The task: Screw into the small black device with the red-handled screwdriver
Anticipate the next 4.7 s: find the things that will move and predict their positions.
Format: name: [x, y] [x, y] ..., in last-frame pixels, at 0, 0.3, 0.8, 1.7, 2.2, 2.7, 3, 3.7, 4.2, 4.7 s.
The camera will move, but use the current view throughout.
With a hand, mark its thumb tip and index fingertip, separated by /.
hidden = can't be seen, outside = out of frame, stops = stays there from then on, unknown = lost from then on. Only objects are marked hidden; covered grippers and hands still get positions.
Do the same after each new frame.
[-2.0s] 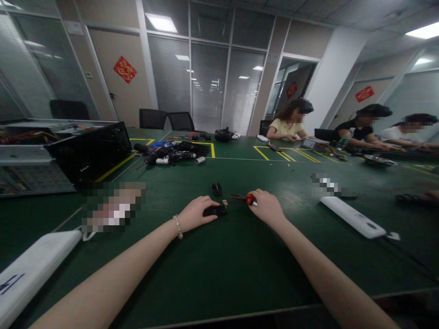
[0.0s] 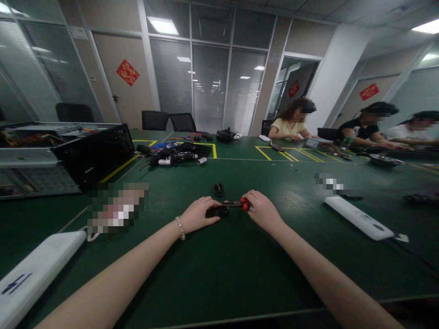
red-handled screwdriver: [244, 205] [241, 208] [237, 210] stops
right hand: [251, 207]/[243, 201] [247, 209]/[238, 203] [243, 210]/[236, 205] [240, 209]/[234, 206] [241, 210]/[235, 207] stops

